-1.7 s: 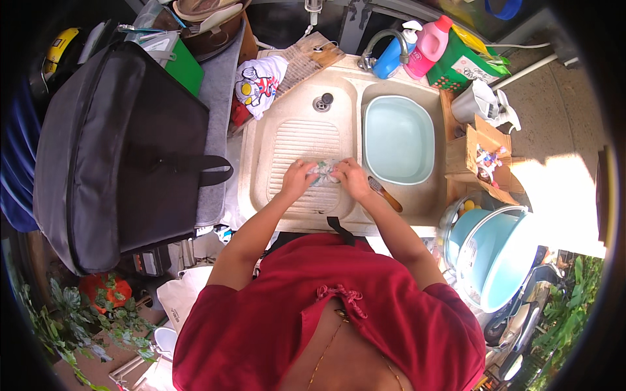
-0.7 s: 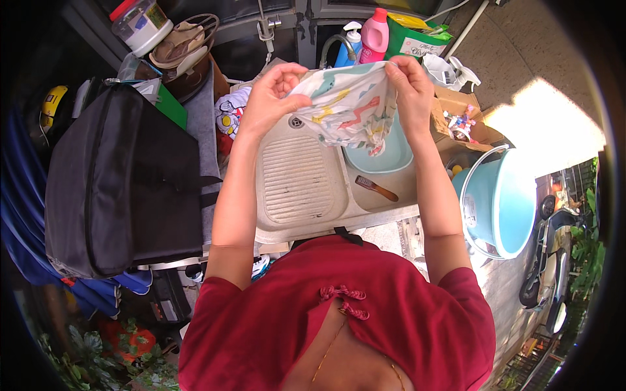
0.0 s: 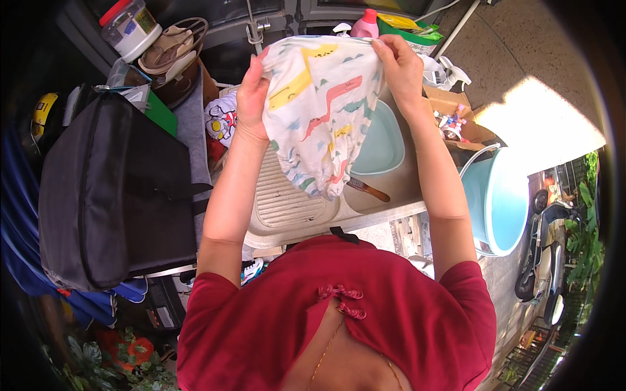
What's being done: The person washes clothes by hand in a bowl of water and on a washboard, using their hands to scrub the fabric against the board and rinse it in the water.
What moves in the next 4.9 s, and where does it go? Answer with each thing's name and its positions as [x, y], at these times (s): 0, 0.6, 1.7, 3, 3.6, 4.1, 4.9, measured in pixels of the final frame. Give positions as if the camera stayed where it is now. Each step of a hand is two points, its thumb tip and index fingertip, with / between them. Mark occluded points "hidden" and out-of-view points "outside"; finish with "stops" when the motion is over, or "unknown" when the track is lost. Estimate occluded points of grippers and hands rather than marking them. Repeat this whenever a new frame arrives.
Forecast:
white garment with colorful print: [321, 108] [321, 108] [355, 139] [368, 131] [366, 147] [366, 154] [352, 140]
left hand: [257, 60]/[296, 49] [279, 81]/[282, 72] [354, 164]/[351, 152] [363, 103]/[362, 107] [363, 164]/[356, 151] [352, 144]/[348, 138] [353, 161]/[351, 158]
right hand: [378, 45]/[382, 40] [371, 85]/[370, 87] [357, 164]/[355, 149] [382, 137]/[376, 135] [373, 153]/[377, 152] [388, 150]/[385, 152] [365, 156]/[369, 152]

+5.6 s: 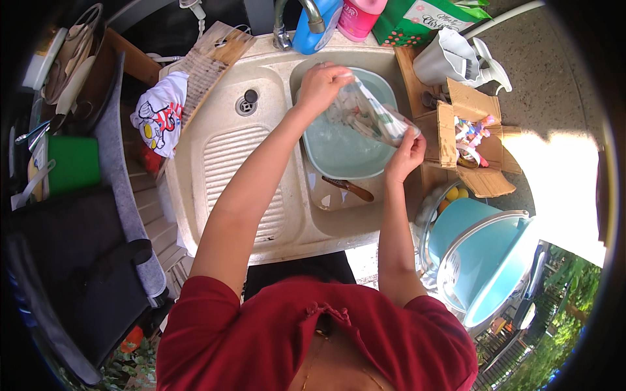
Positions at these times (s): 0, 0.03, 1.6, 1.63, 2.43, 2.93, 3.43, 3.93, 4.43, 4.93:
white garment with colorful print: [370, 112] [368, 115] [356, 117] [356, 118] [339, 132] [306, 148] [289, 167] [276, 178] [280, 177] [296, 159]
left hand: [349, 80]/[348, 76] [346, 87]/[344, 81] [345, 86]/[351, 75] [345, 86]/[351, 75] [276, 123]/[282, 118] [289, 133]/[294, 114] [244, 160]/[251, 139] [218, 184]/[235, 175] [224, 177]/[262, 167] [249, 131]/[271, 131]
right hand: [408, 127]/[404, 123] [402, 130]/[399, 127] [363, 149]/[365, 134] [361, 146]/[364, 129] [399, 105]/[413, 95] [327, 178]/[322, 156] [300, 193]/[301, 187] [309, 191]/[309, 187] [312, 167]/[316, 166] [326, 130]/[323, 135]

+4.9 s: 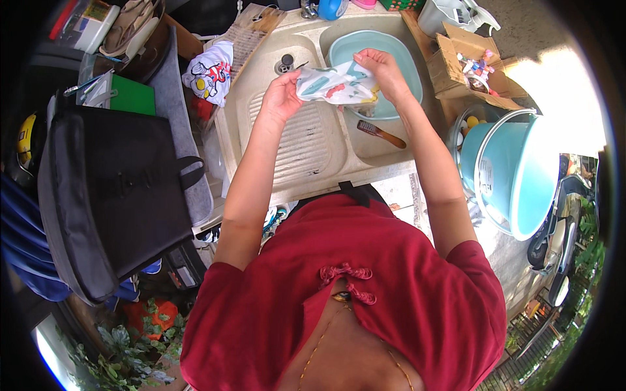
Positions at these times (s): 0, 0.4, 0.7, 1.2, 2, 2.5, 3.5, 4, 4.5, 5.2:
white garment with colorful print: [336, 86] [361, 75] [364, 80] [342, 90] [331, 108] [327, 102] [343, 86] [344, 79] [333, 86] [340, 81]
left hand: [296, 67]/[313, 70] [334, 75]/[330, 73] [348, 75]/[347, 71] [340, 91]/[349, 88] [321, 104]/[332, 114] [337, 110]/[333, 111] [351, 93]/[348, 89] [351, 82]/[352, 76] [331, 82]/[330, 78] [323, 65]/[322, 55]
right hand: [357, 58]/[355, 63] [378, 32]/[372, 35] [374, 39]/[371, 43] [330, 44]/[333, 42] [331, 115]/[336, 109] [342, 105]/[341, 107] [363, 94]/[361, 95] [357, 90]/[356, 91] [351, 99]/[348, 103] [391, 106]/[390, 109]

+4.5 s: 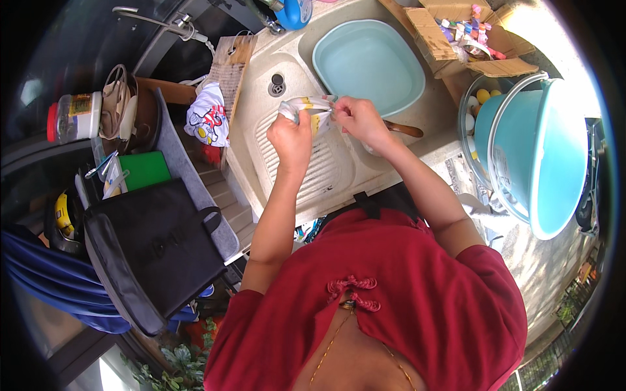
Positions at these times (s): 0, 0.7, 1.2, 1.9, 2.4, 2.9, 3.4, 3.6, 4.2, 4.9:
white garment with colorful print: [311, 109] [326, 92] [344, 65] [362, 63] [370, 72] [376, 93] [369, 73] [362, 74] [373, 86] [376, 59]
left hand: [304, 109]/[302, 104] [291, 94]/[288, 82] [323, 39]/[322, 37] [338, 61]/[328, 49] [361, 86]/[357, 80] [342, 77]/[342, 74] [347, 73]/[348, 68] [365, 89]/[358, 80] [371, 98]/[367, 96] [351, 42]/[366, 35]
right hand: [335, 114]/[335, 118] [393, 96]/[394, 98] [392, 91]/[394, 89] [396, 67]/[403, 53] [384, 85]/[384, 72] [396, 88]/[396, 78] [395, 81]/[393, 59] [381, 96]/[377, 84] [390, 96]/[388, 87] [375, 76]/[373, 62]

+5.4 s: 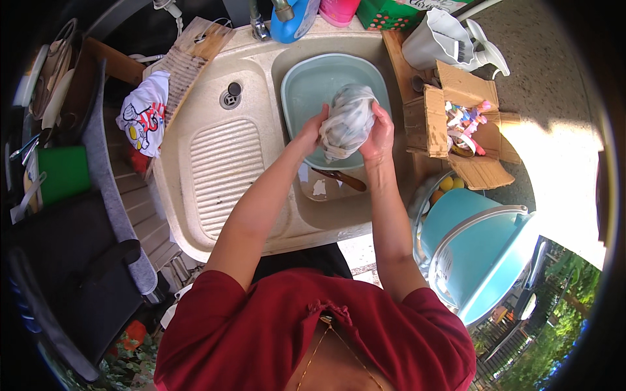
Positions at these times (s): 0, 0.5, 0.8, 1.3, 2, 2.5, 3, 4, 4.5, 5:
white garment with colorful print: [347, 121] [345, 113] [341, 112] [330, 109] [327, 110] [336, 111] [352, 106] [286, 99] [233, 160] [219, 156]
left hand: [327, 105]/[338, 112] [315, 98]/[327, 89] [321, 100]/[332, 93] [287, 111]/[296, 99] [329, 126]/[325, 118] [326, 100]/[326, 76] [350, 78]/[332, 43] [273, 58]/[276, 4] [216, 201]/[208, 192] [224, 162]/[210, 150]
right hand: [371, 104]/[357, 93] [379, 129]/[379, 121] [365, 116]/[347, 109] [392, 115]/[390, 109] [338, 120]/[344, 107] [357, 135]/[366, 125] [381, 141]/[401, 126] [343, 72]/[319, 68] [227, 214]/[216, 194] [237, 173]/[240, 166]

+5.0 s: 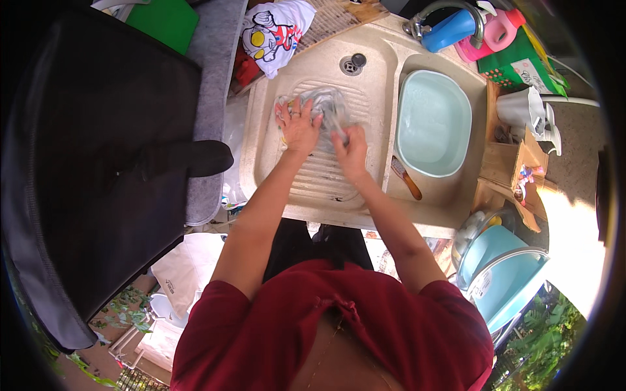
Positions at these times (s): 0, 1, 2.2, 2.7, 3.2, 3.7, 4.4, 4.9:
white garment with colorful print: [321, 111] [344, 126] [342, 135] [343, 142] [344, 140] [343, 142] [349, 108] [349, 107]
left hand: [320, 119]/[311, 101] [338, 122]/[337, 121] [341, 130]/[337, 129] [341, 137]/[338, 136] [343, 135]/[339, 134] [341, 131]/[338, 132] [350, 68]/[344, 70] [347, 74]/[343, 75]
right hand: [335, 135]/[339, 130] [348, 129]/[351, 123] [343, 136]/[350, 130] [343, 145]/[348, 141] [346, 139]/[350, 137] [344, 134]/[348, 126] [355, 83]/[361, 75] [356, 71]/[363, 59]

